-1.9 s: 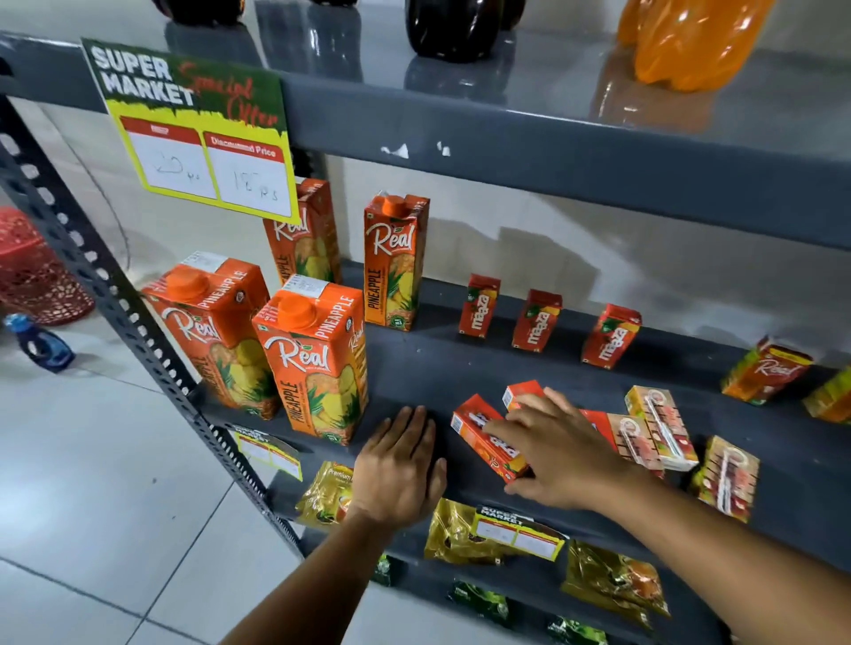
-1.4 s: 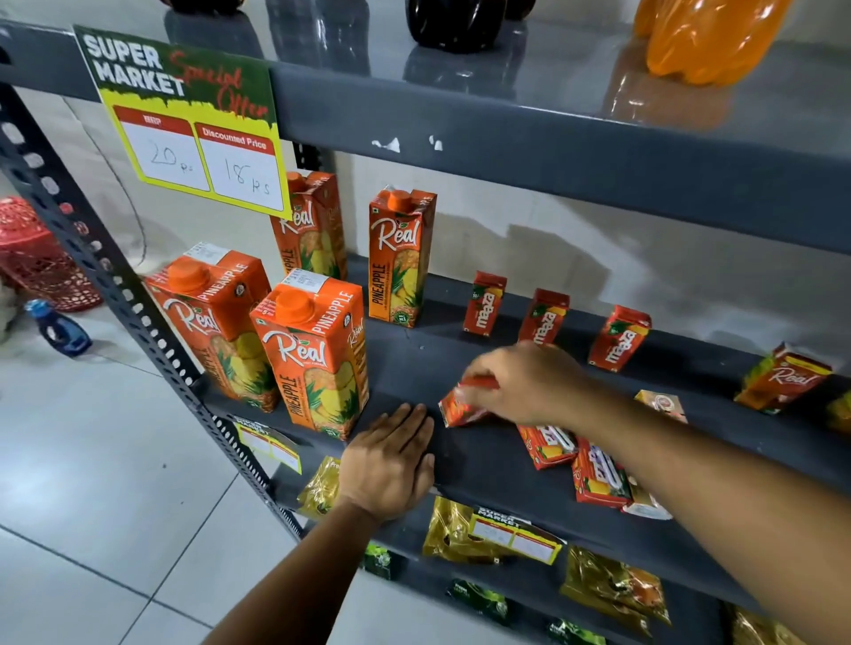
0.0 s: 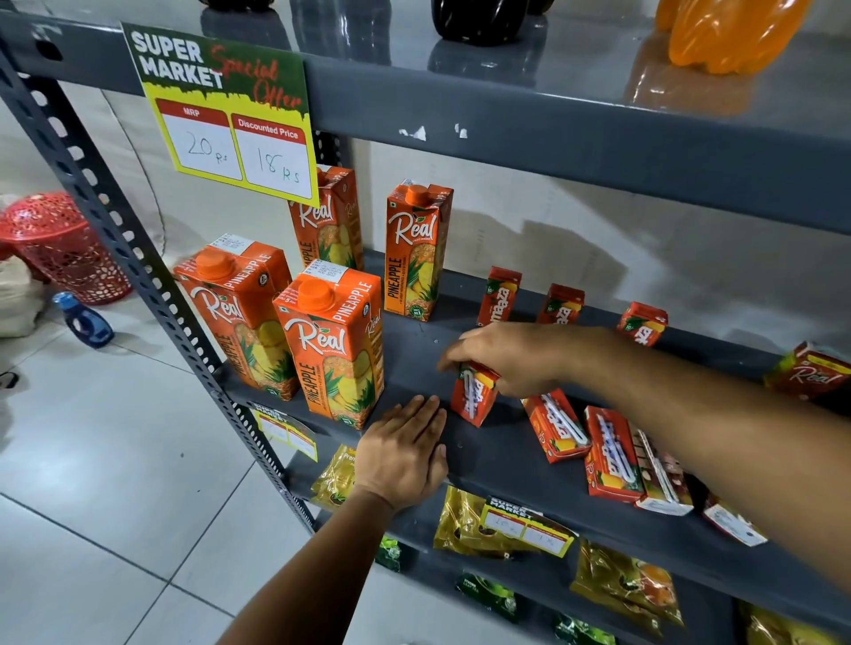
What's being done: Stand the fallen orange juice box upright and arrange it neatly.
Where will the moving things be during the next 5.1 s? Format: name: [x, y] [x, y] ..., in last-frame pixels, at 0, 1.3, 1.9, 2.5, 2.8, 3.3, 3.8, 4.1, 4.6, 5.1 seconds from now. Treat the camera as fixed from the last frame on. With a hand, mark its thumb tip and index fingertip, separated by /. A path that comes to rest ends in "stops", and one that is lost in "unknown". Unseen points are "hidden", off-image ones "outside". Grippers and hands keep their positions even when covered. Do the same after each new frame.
small orange Maaza juice box: [475, 392] [483, 377] stops
small orange Maaza juice box: [555, 424] [554, 422] [557, 424] [554, 388] [560, 405] [550, 396] stops
left hand: [440, 444]/[440, 415] [442, 446]/[436, 415] [446, 452]/[438, 418] [447, 453]/[439, 419] [449, 447]/[438, 417] [451, 447]/[438, 417] [451, 447]/[438, 418] [450, 447]/[438, 419] [488, 462]/[466, 422] [487, 462]/[465, 426]
right hand: [500, 379]/[438, 361] [517, 406]/[540, 382] [530, 418]/[539, 370] [582, 403]/[551, 348] [590, 400]/[543, 394] [564, 411]/[547, 331] [553, 401]/[561, 371] [621, 428]/[589, 370] [649, 499]/[582, 455] [632, 490]/[580, 457]

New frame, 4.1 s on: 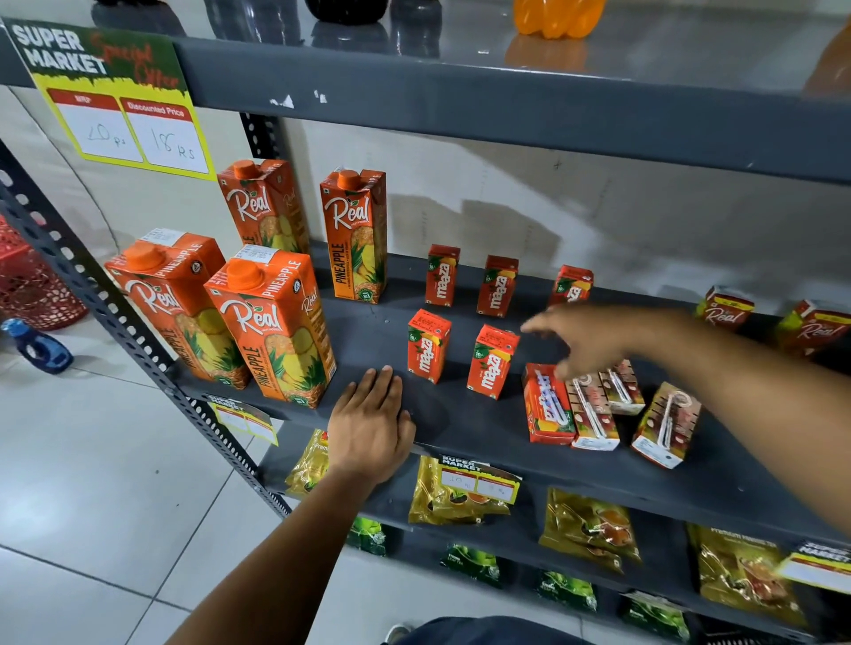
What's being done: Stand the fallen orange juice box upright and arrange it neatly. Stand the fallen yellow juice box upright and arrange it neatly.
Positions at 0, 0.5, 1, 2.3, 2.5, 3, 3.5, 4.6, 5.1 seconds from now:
small orange Maaza juice box: [549, 403] [548, 404] [546, 402] [550, 373] stops
small yellow Real juice box: [666, 426] [666, 426] [666, 426] [666, 426] [666, 426] [666, 426] [666, 426] [774, 444] [802, 407]
left hand: [402, 415]/[391, 392] [437, 424]/[417, 392] [436, 424]/[416, 395] [437, 424]/[417, 395] [437, 424]/[417, 395] [437, 423]/[417, 394] [436, 426]/[416, 397] [546, 450]/[511, 425] [545, 448]/[509, 424]
right hand: [551, 377]/[522, 329] [580, 438]/[520, 406] [567, 433]/[519, 408] [556, 378]/[544, 321] [566, 370]/[540, 330] [563, 380]/[527, 330] [636, 330]/[598, 272] [736, 440]/[676, 422] [769, 394]/[736, 372]

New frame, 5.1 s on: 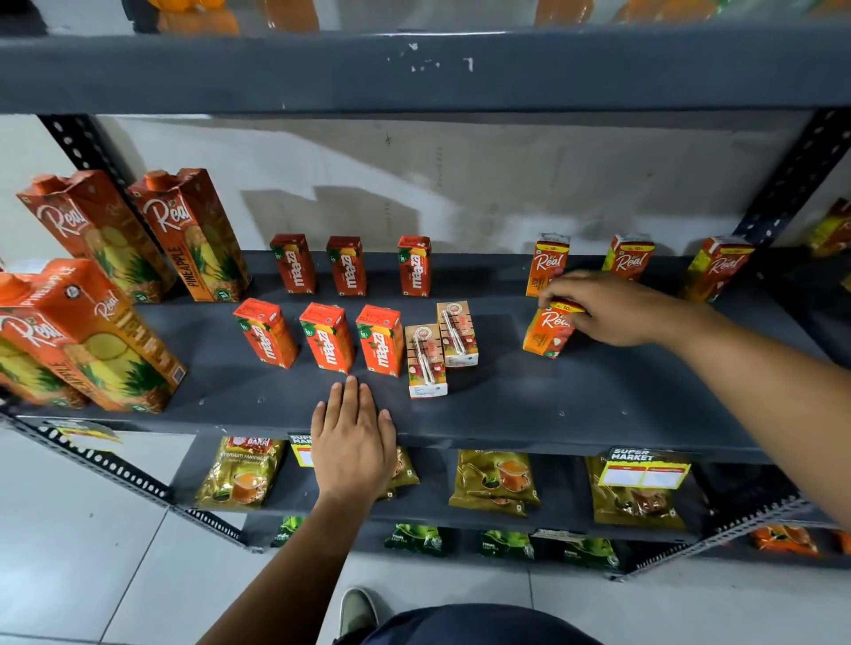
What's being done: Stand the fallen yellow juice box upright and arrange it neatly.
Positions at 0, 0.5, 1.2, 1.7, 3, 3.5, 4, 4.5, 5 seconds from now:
small yellow Real juice box: [552, 327] [569, 334] [565, 328] stops
small yellow Real juice box: [457, 334] [457, 334] [457, 334] [453, 329] [655, 325] [639, 330] [648, 332] stops
right hand: [569, 323]/[538, 308] [597, 316]/[566, 324] [548, 319]/[566, 317] [445, 357]/[452, 323] [646, 335]/[642, 305] [696, 328]/[625, 290] [639, 317]/[623, 297] [659, 328]/[626, 296] [635, 305]/[657, 298]

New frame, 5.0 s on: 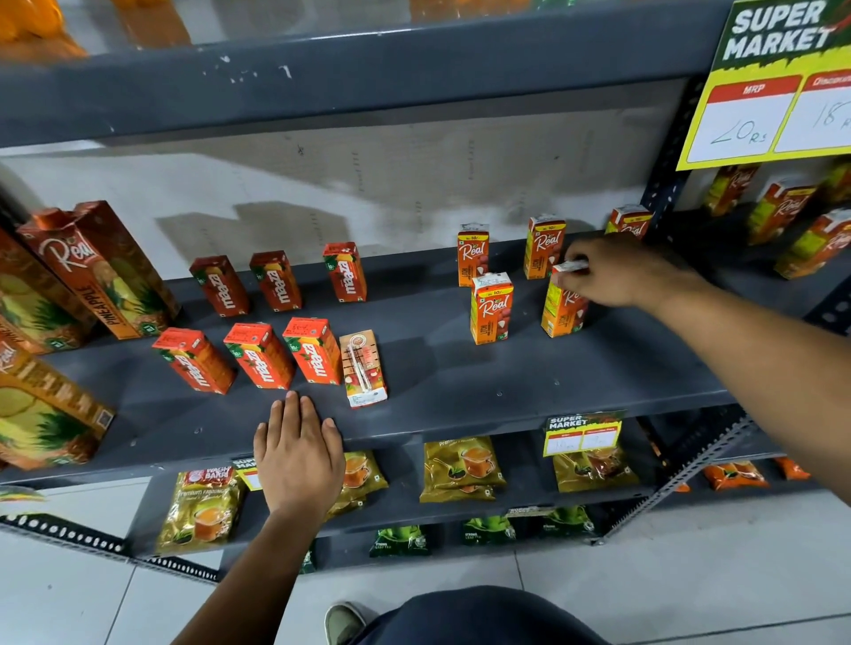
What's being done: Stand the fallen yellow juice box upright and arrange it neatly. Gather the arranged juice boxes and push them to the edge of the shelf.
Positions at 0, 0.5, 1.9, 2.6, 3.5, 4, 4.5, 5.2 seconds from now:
small yellow Real juice box: [363, 368] [363, 368] [602, 300] [620, 308] [619, 297] stops
left hand: [325, 419]/[303, 407] [325, 418]/[303, 406] [464, 376]/[438, 346] [469, 384]/[440, 352] [471, 385]/[440, 352] [470, 384]/[439, 350] [338, 410]/[333, 384] [210, 356]/[198, 341]
right hand: [550, 281]/[570, 272] [390, 348]/[394, 312] [666, 290]/[604, 271] [664, 293]/[604, 281] [628, 293]/[625, 268] [634, 300]/[624, 234] [435, 300]/[427, 269] [302, 309]/[304, 324]

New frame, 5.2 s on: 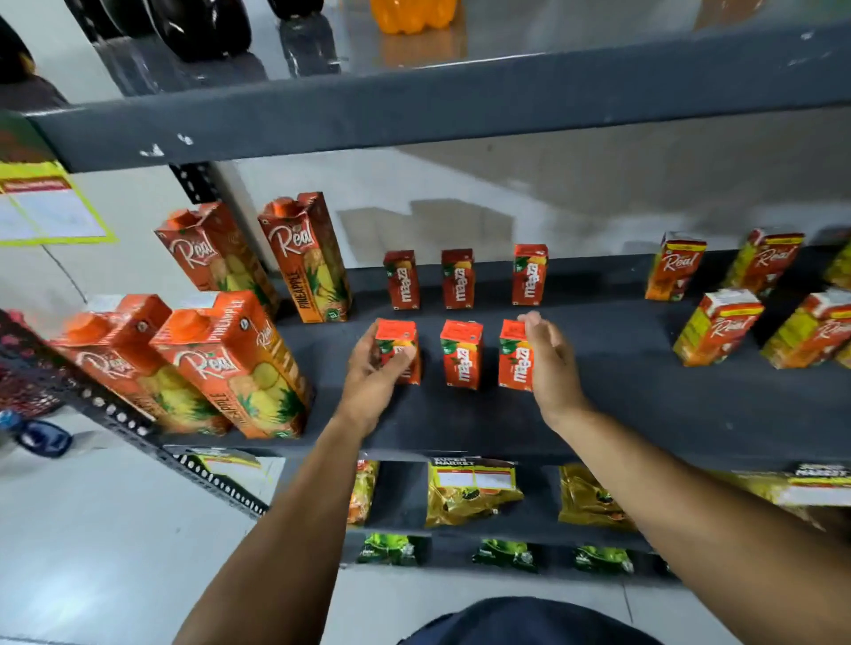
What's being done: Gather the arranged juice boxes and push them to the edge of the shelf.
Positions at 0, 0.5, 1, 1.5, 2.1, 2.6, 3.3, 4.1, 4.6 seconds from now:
small orange Maaza juice box: [396, 351] [424, 357] [424, 361] [422, 394] stops
small orange Maaza juice box: [461, 354] [467, 358] [467, 364] [468, 396] stops
small orange Maaza juice box: [517, 355] [501, 359] [503, 365] [504, 399] stops
small yellow Real juice box: [718, 327] [718, 327] [718, 327] [718, 327] [718, 327] [720, 330] [767, 329] outside outside
small yellow Real juice box: [808, 328] [808, 328] [808, 328] [808, 328] [808, 328] [808, 328] [825, 330] outside outside
small yellow Real juice box: outside outside outside outside outside outside [848, 328] outside outside
left hand: [414, 350]/[392, 333] [447, 372]/[438, 349] [458, 388]/[445, 358] [457, 421]/[448, 389] [522, 522]/[488, 486] [746, 291]/[709, 305] [807, 302]/[799, 305] outside outside
right hand: [528, 313]/[511, 328] [510, 318]/[496, 343] [515, 324]/[490, 347] [512, 355]/[497, 383] outside outside outside outside outside

